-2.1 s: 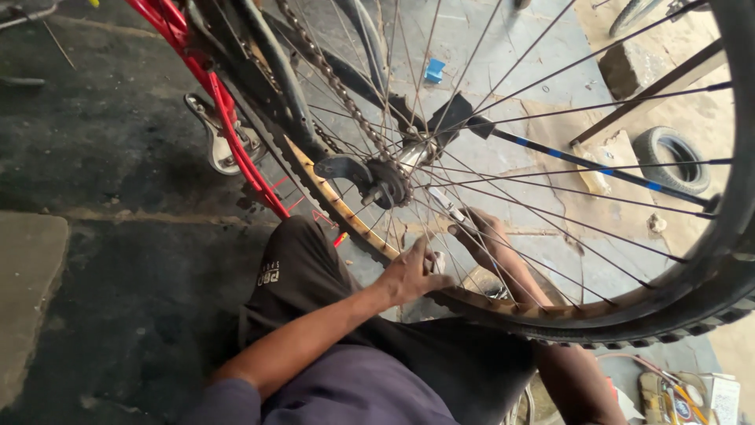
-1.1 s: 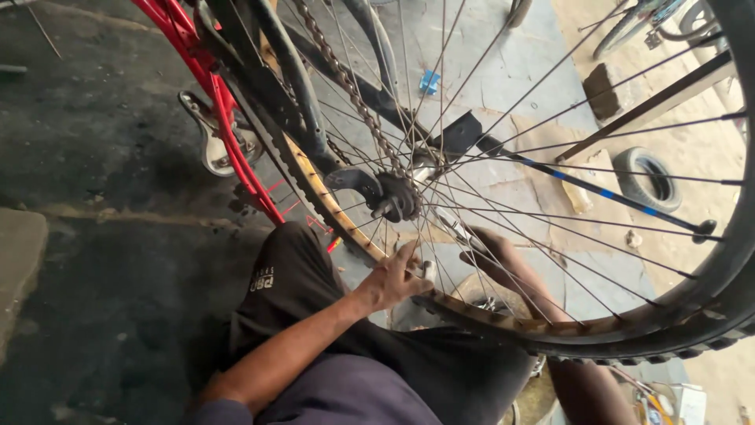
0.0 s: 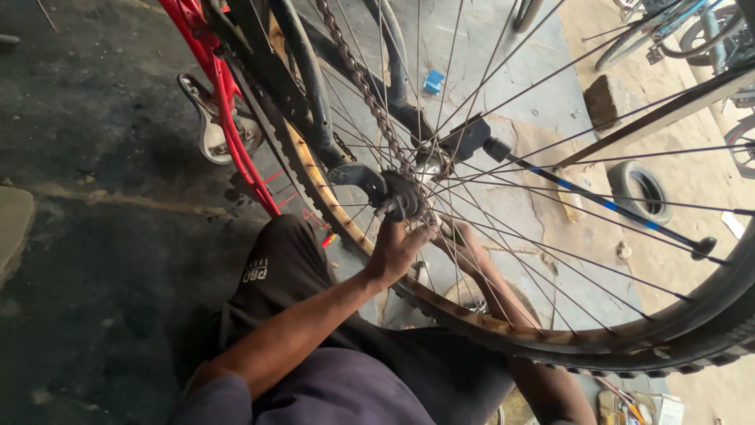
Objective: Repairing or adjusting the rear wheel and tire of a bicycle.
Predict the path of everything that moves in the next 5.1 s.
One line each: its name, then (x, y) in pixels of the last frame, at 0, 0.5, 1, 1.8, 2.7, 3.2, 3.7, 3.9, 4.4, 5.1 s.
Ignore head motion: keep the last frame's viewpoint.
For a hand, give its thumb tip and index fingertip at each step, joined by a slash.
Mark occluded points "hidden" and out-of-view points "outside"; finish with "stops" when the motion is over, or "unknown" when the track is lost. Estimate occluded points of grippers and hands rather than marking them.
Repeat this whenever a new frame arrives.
metal pliers: (441, 229) (441, 227) (458, 245) (465, 220) (555, 253) outside (444, 313) (440, 306) (428, 277) (426, 278)
bicycle rear wheel: (427, 175) (427, 175) (427, 175) (426, 152) (420, 147) (424, 161) (435, 178) stops
left hand: (432, 227)/(431, 213) (440, 257)/(423, 219) (433, 255)/(414, 213) (411, 252)/(397, 209) (406, 228)/(394, 211) (451, 253)/(446, 242) (450, 271)/(457, 257) (443, 274)/(454, 266) (431, 247)/(445, 253) (433, 244)/(444, 250)
right hand: (428, 236)/(426, 220) (432, 237)/(427, 230) (437, 253)/(440, 255) (466, 249)/(456, 241) (583, 244)/(573, 243) outside (422, 361)/(417, 329) (421, 346)/(415, 315) (404, 313)/(408, 311) (403, 308)/(389, 303)

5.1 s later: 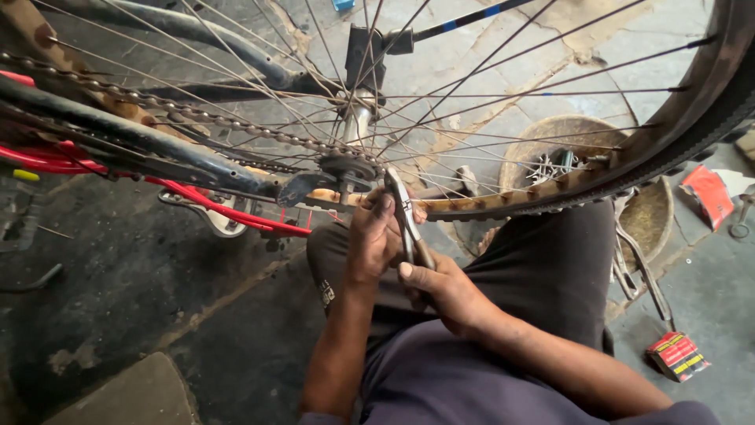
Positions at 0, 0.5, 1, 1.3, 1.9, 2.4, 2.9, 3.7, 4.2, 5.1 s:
left hand: (386, 198)/(406, 191) (420, 230)/(443, 220) (414, 226)/(442, 218) (416, 227)/(445, 220) (432, 245)/(435, 237) (441, 244)/(431, 249) (436, 259)/(432, 240) (431, 244)/(430, 232) (447, 222)/(450, 221) (429, 223)/(437, 217)
right hand: (406, 267)/(398, 267) (404, 278)/(407, 273) (405, 272)/(399, 279) (403, 274)/(412, 281) (402, 288)/(412, 272) (420, 301)/(407, 288) (402, 311)/(389, 298) (428, 273)/(407, 290) (415, 294)/(408, 287) (416, 295)/(397, 297)

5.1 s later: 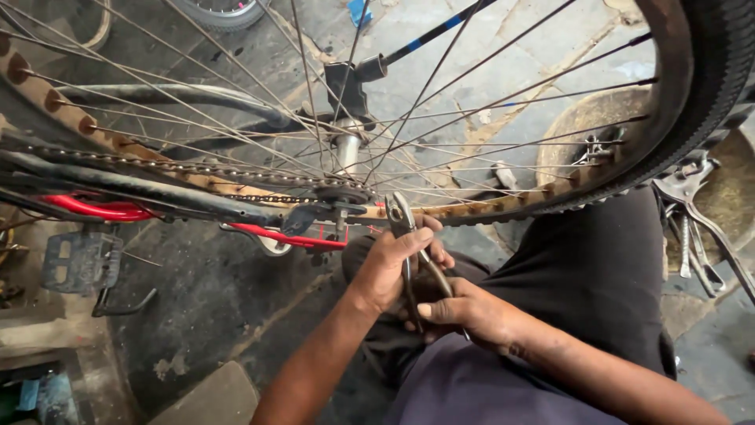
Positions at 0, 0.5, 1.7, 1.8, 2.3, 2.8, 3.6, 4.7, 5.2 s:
metal pliers: (410, 248) (410, 241) (419, 247) (419, 250) (460, 250) (459, 254) (416, 246) (412, 243) (410, 234)
left hand: (424, 233)/(436, 225) (422, 226)/(435, 220) (441, 225)/(441, 230) (433, 224)/(438, 230) (428, 209)/(391, 201) (433, 196)/(404, 195) (421, 199)/(448, 196) (399, 228)/(417, 211) (434, 260)/(432, 256)
right hand: (421, 307)/(408, 310) (417, 303)/(411, 305) (437, 317)/(401, 306) (428, 323)/(399, 302) (459, 306)/(444, 282) (461, 312)/(443, 286) (422, 304)/(418, 272) (418, 299)/(420, 287) (420, 302)/(430, 299)

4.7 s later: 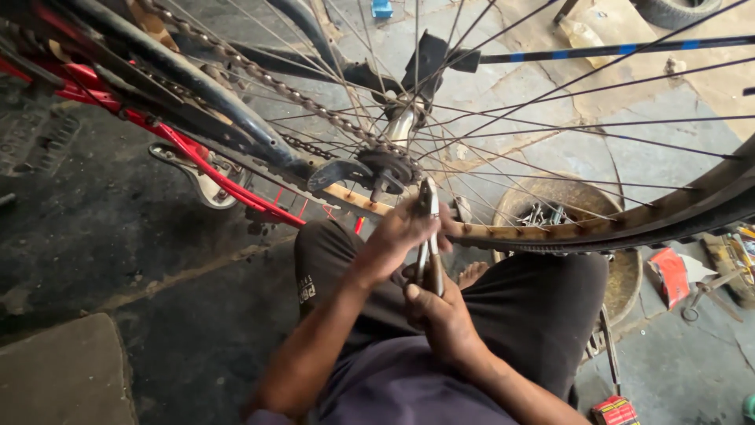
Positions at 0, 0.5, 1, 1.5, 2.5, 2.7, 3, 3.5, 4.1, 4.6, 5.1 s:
metal pliers: (429, 236) (428, 228) (429, 228) (440, 234) (443, 227) (444, 226) (444, 225) (441, 230) (436, 232) (434, 267) (445, 255)
left hand: (436, 218)/(446, 211) (445, 259)/(439, 256) (448, 252)/(441, 259) (457, 252)/(453, 245) (455, 239)/(451, 233) (457, 240)/(452, 234) (456, 242)/(451, 234) (456, 271)/(456, 267) (446, 266)/(439, 257) (417, 204)/(389, 192) (438, 198)/(408, 185)
right hand: (413, 289)/(409, 279) (412, 293)/(417, 294) (419, 288)/(401, 280) (431, 293)/(416, 277) (431, 284)/(418, 278) (430, 284)/(419, 271) (438, 279)/(426, 278) (436, 295)/(435, 300) (442, 299)/(412, 297) (433, 317)/(420, 304) (448, 312)/(425, 279)

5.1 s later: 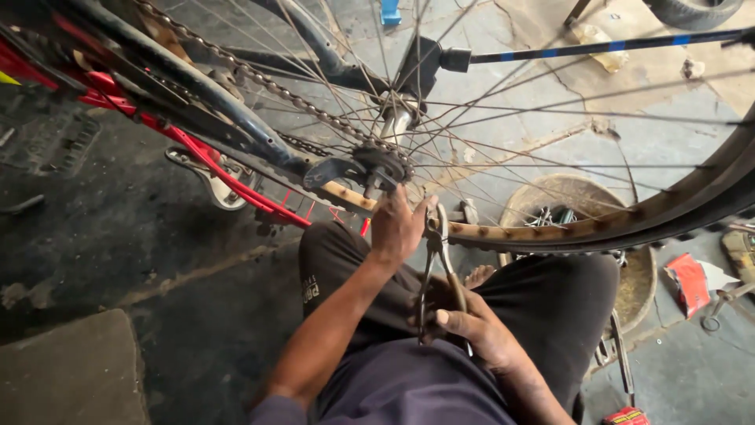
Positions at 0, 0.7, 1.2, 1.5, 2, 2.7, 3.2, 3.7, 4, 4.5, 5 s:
metal pliers: (438, 257) (423, 240) (428, 234) (425, 233) (425, 234) (439, 233) (442, 248) (446, 238) stops
left hand: (434, 201)/(405, 188) (480, 215)/(457, 192) (415, 218)/(430, 215) (428, 226)/(431, 221) (439, 280)/(435, 281) (459, 271)/(433, 265) (452, 268)/(447, 256) (457, 255)/(451, 245) (455, 253)/(454, 242) (464, 268)/(450, 267) (461, 272)/(438, 259)
right hand: (439, 314)/(419, 281) (421, 296)/(408, 260) (417, 285)/(414, 260) (414, 286)/(410, 288) (412, 297)/(419, 298) (444, 304)/(423, 293) (432, 314)/(421, 282) (441, 294)/(426, 276) (448, 295)/(426, 290) (426, 297)/(428, 306) (446, 305)/(419, 303)

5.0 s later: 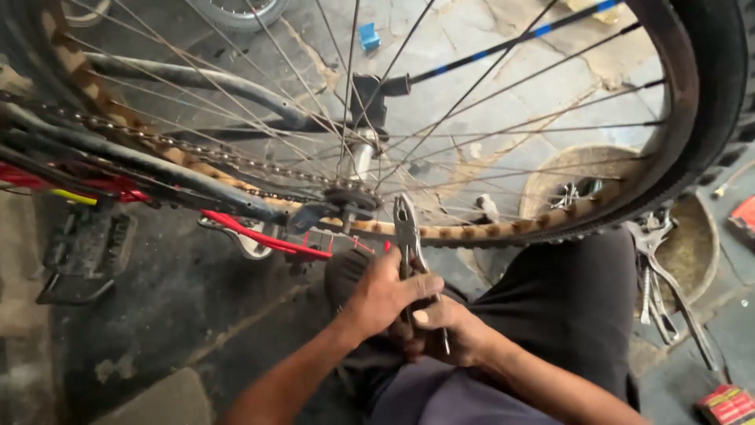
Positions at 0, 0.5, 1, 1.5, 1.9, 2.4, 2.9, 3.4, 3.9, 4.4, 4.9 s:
metal pliers: (409, 250) (428, 289) (454, 277) (431, 267) (407, 248) (396, 249) (407, 241) (464, 260) (406, 249) (406, 243) (418, 248)
bicycle rear wheel: (361, 157) (361, 157) (370, 151) (356, 155) (343, 159) stops
left hand: (435, 282)/(416, 273) (413, 234)/(386, 216) (438, 222)/(435, 223) (424, 221)/(439, 222) (399, 230)/(407, 220) (400, 253)/(431, 251) (429, 243)/(431, 253) (484, 268)/(480, 262) (408, 240)/(417, 226) (406, 234)/(418, 216) (439, 271)/(428, 273)
right hand: (425, 318)/(405, 321) (434, 325)/(429, 320) (460, 313)/(447, 290) (444, 334)/(431, 279) (414, 305)/(406, 258) (411, 312)/(402, 301) (428, 307)/(424, 307) (454, 319)/(451, 315) (419, 308)/(408, 277) (404, 297)/(405, 276) (423, 306)/(430, 311)

